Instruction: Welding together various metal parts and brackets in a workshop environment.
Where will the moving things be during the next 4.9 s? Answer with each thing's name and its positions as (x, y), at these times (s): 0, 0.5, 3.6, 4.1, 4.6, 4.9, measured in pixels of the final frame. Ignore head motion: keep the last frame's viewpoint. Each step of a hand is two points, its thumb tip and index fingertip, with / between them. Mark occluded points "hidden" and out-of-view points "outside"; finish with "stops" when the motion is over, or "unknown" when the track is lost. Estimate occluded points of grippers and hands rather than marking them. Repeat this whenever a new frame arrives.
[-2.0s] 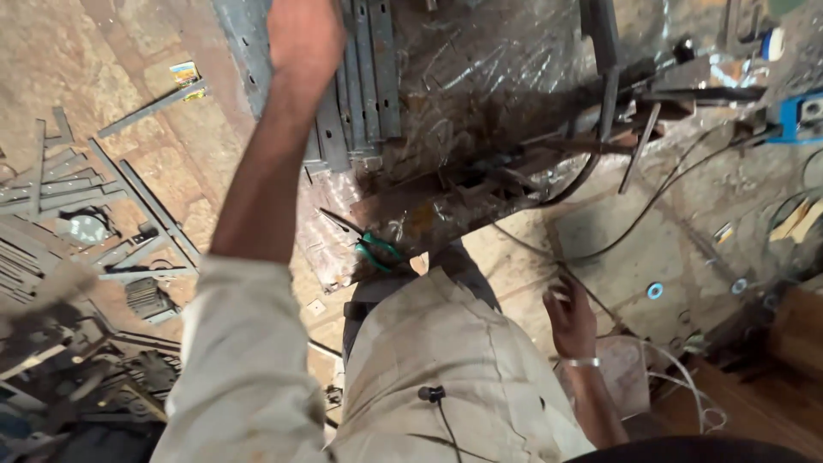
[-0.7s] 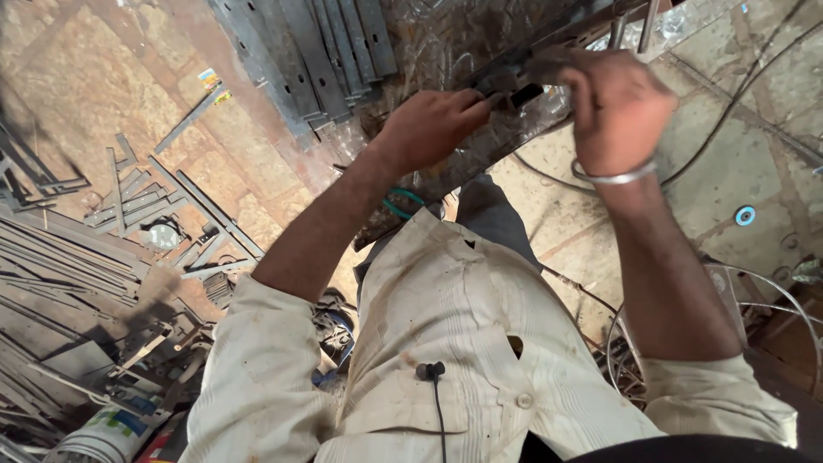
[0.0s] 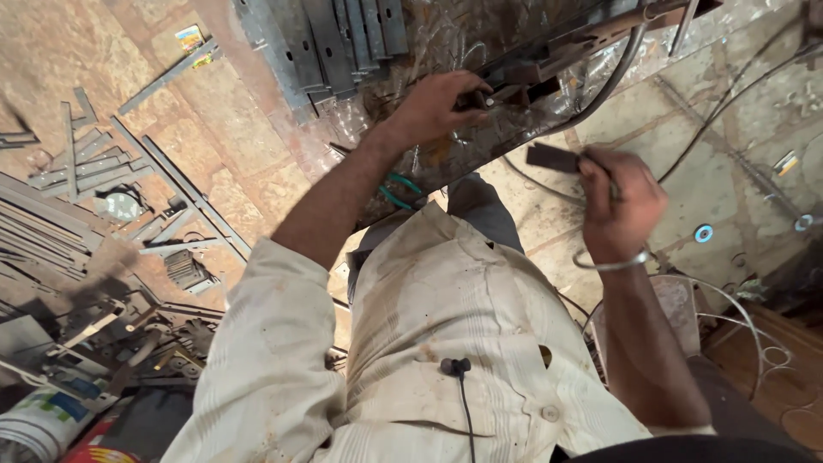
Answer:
black MIG welding torch: outside outside (458, 206) (454, 201) (460, 196) (460, 190)
short dark flat steel bar: (563, 161) (490, 111) hidden hidden hidden hidden
right hand: (589, 159)/(594, 154) (508, 119)/(510, 109) (457, 214)/(439, 216) (453, 211)/(436, 214) (462, 205)/(442, 207) (461, 198)/(439, 201)

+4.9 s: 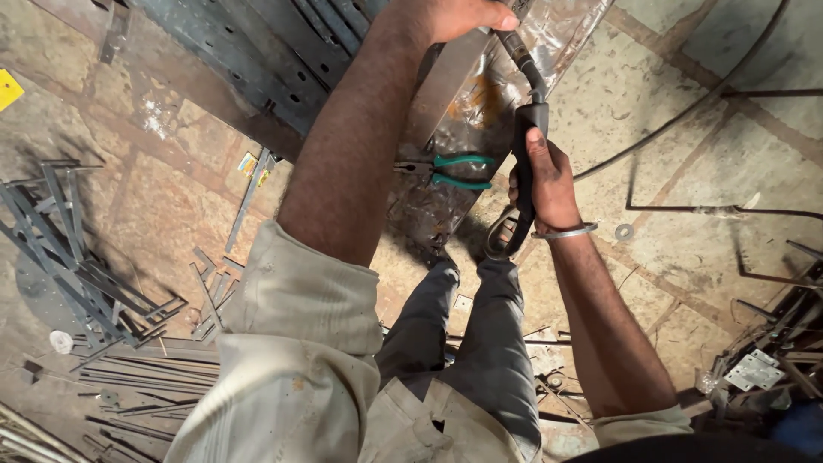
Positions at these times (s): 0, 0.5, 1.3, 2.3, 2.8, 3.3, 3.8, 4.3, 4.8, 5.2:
black MIG welding torch: (531, 122) (523, 122) (522, 124) (559, 230) (414, 179) (376, 83) (392, 63) (401, 49) (404, 38) (407, 44)
left hand: (514, 26)/(501, 6) (509, 27)/(496, 11) (501, 32)/(491, 2) (490, 34)/outside (375, 88)/(380, 113) (396, 65)/(403, 105) (399, 52)/(426, 97) (403, 22)/(433, 86) (402, 15)/(430, 84) (401, 19)/(433, 76)
right hand: (536, 131)/(515, 154) (527, 131)/(507, 153) (525, 132)/(508, 154) (568, 251)/(544, 240) (404, 205)/(426, 185) (347, 71)/(379, 82) (339, 52)/(384, 68) (351, 34)/(397, 55) (353, 36)/(393, 56) (359, 46)/(399, 62)

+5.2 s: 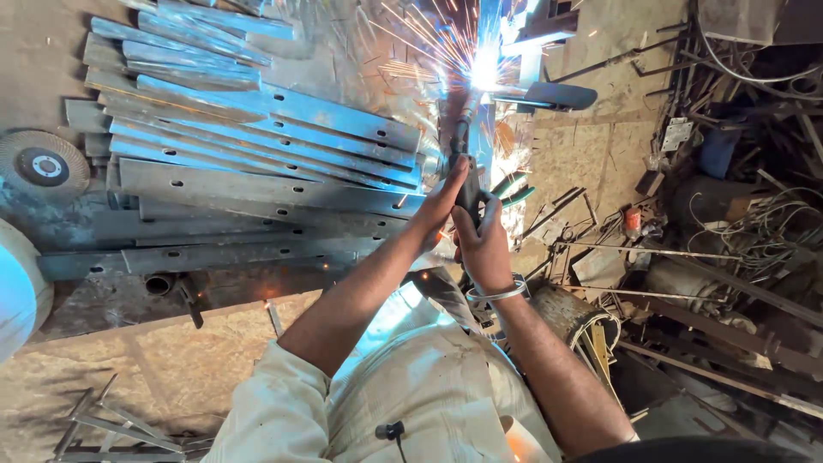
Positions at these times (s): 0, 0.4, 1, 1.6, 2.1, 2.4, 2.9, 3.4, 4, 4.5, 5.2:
black MIG welding torch: (468, 175) (468, 177) (469, 177) (468, 173) (471, 173) (476, 174) (484, 178) (490, 178) (498, 181) (502, 182) (508, 182)
left hand: (459, 165)/(475, 169) (462, 167)/(476, 170) (464, 164)/(477, 169) (461, 158)/(476, 165) (468, 160)/(480, 172) (473, 161)/(483, 178) (480, 165)/(487, 184) (490, 168)/(489, 187) (503, 172)/(485, 180) (506, 173)/(490, 188) (496, 180)/(496, 156)
right hand: (455, 209)/(477, 194) (457, 211)/(476, 196) (459, 212)/(475, 196) (458, 207)/(474, 194) (464, 209)/(477, 196) (469, 209)/(480, 194) (481, 213)/(491, 196) (491, 214)/(502, 193) (504, 217)/(509, 195) (510, 218)/(514, 194) (529, 222)/(529, 200)

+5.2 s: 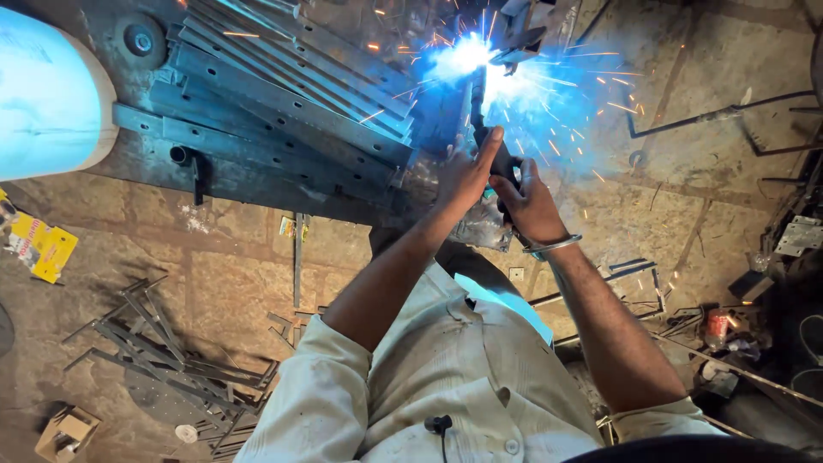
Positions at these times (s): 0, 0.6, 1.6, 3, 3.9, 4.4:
black MIG welding torch: (495, 148) (500, 146) (505, 147) (513, 152) (552, 165) (574, 146)
left hand: (493, 154)/(497, 128) (494, 156)/(512, 127) (500, 158)/(510, 124) (508, 158)/(510, 129) (515, 148)/(480, 143) (543, 140)/(492, 135)
right hand: (493, 179)/(507, 166) (502, 177)/(517, 160) (511, 178)/(522, 158) (517, 179)/(530, 156) (549, 197)/(555, 170) (572, 170)/(567, 168)

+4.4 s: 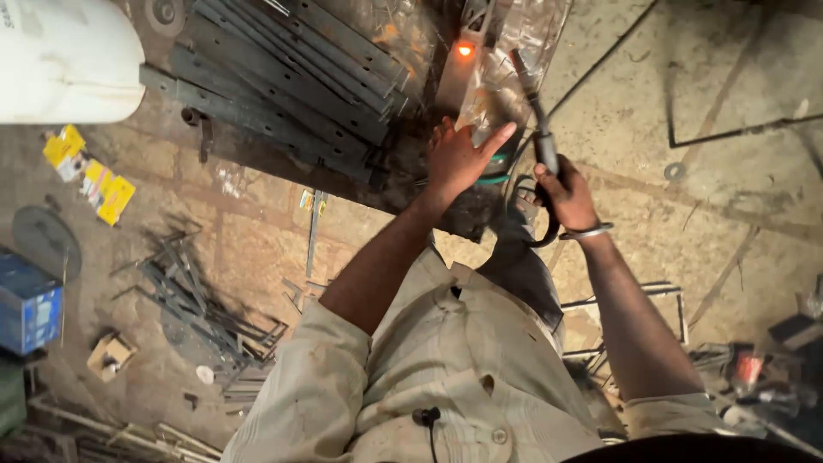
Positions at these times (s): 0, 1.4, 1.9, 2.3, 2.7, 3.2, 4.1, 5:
black MIG welding torch: (545, 145) (536, 113) (542, 116) (535, 113) stops
left hand: (508, 136)/(471, 130) (537, 116)/(487, 154) (534, 125)/(474, 145) (531, 124)/(477, 152) (533, 124)/(479, 146) (528, 125)/(483, 156) (527, 118)/(487, 151) (526, 117)/(481, 149)
right hand: (539, 169)/(540, 168) (553, 130)/(546, 150) (561, 130)/(549, 151) (547, 120)/(537, 143) (547, 124)/(540, 146) (546, 129)/(539, 152) (543, 125)/(536, 148) (547, 123)/(536, 145)

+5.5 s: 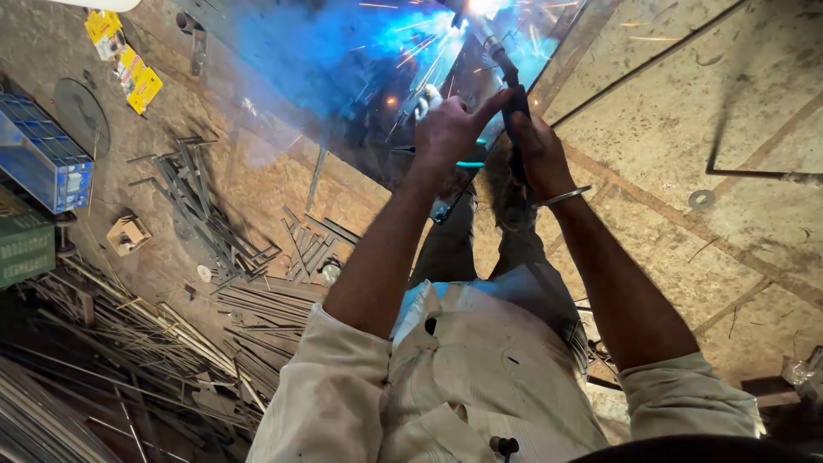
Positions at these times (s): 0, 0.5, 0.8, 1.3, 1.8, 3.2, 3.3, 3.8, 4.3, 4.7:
black MIG welding torch: (517, 99) (520, 98) (519, 97) (517, 94) (523, 93) (598, 29) (590, 20) (581, 12) stops
left hand: (505, 99)/(462, 123) (511, 96)/(471, 125) (512, 95)/(472, 128) (509, 99)/(473, 122) (516, 94)/(483, 118) (589, 33)/(584, 59) (586, 30)/(584, 44) (577, 24)/(587, 55) (576, 33)/(584, 74) (574, 32)/(587, 75)
right hand: (520, 112)/(512, 134) (520, 111)/(513, 136) (520, 111)/(514, 133) (519, 112)/(511, 133) (526, 108)/(514, 128) (609, 27)/(596, 60) (606, 20)/(598, 55) (599, 13)/(607, 47) (600, 15)/(606, 50) (601, 6)/(602, 42)

